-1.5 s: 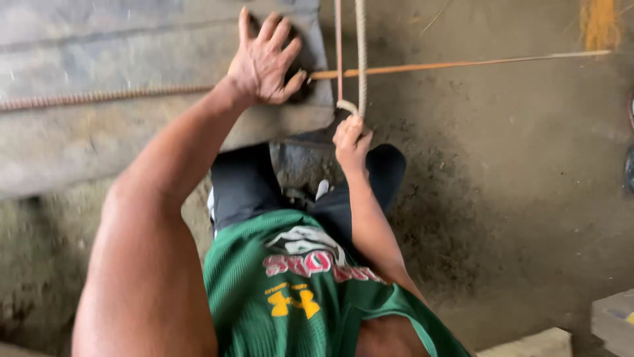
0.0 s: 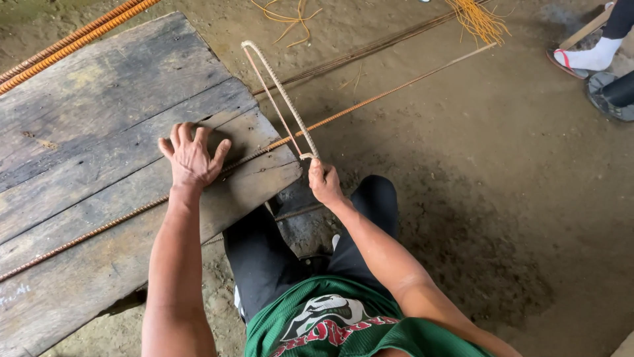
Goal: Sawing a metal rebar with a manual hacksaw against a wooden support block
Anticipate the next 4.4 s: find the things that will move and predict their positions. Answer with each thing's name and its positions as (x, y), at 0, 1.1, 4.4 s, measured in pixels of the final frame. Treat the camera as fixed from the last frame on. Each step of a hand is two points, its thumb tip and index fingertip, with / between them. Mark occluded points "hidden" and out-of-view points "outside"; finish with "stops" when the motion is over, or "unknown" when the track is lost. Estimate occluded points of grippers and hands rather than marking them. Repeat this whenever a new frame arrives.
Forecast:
hacksaw with bent rebar frame: (284, 106) (282, 104) (305, 132)
left hand: (229, 144)/(211, 134) (252, 155)/(238, 132) (242, 156)/(240, 155)
right hand: (314, 163)/(315, 177) (317, 169)/(315, 170) (345, 192)/(343, 188)

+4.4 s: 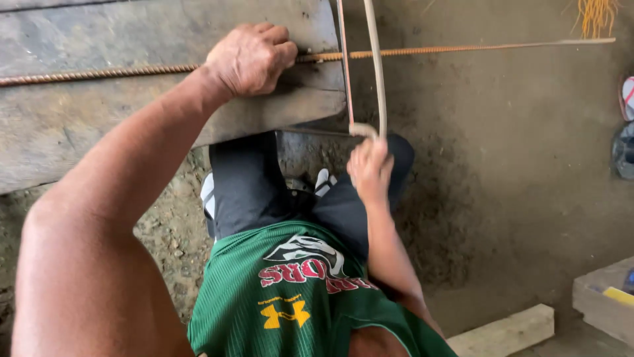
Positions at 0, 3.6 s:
hacksaw with bent rebar frame: (365, 65) (368, 103)
right hand: (374, 159)/(373, 152) (389, 186)/(373, 199)

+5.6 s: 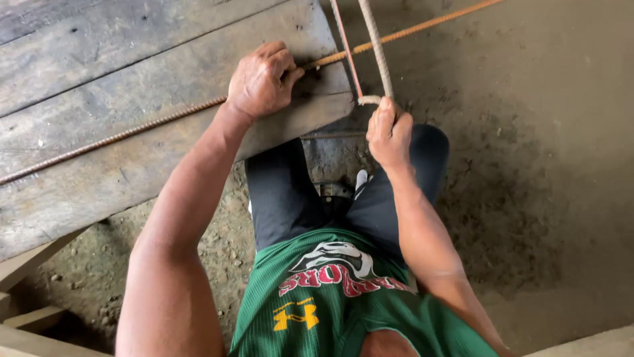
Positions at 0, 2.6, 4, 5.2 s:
hacksaw with bent rebar frame: (367, 42) (385, 95) (386, 68) (380, 67)
right hand: (386, 108)/(387, 110) (416, 182)/(410, 195) (418, 164)/(417, 177) (410, 153)/(407, 166)

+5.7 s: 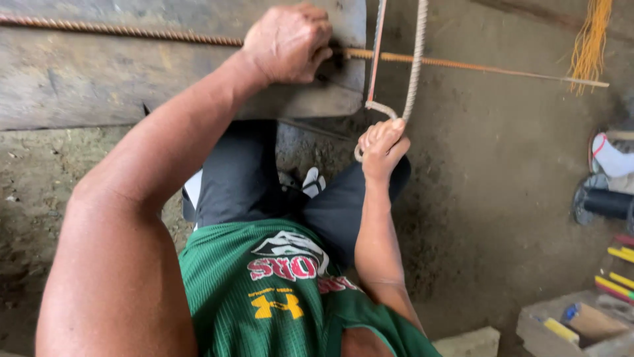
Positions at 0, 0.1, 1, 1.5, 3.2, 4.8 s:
hacksaw with bent rebar frame: (401, 55) (396, 82) (395, 96) (396, 65) (409, 42) (391, 107)
right hand: (395, 130)/(378, 135) (391, 164)/(370, 157) (391, 192)/(383, 204) (379, 164)/(376, 172) (403, 135)/(393, 148) (385, 199)/(377, 211)

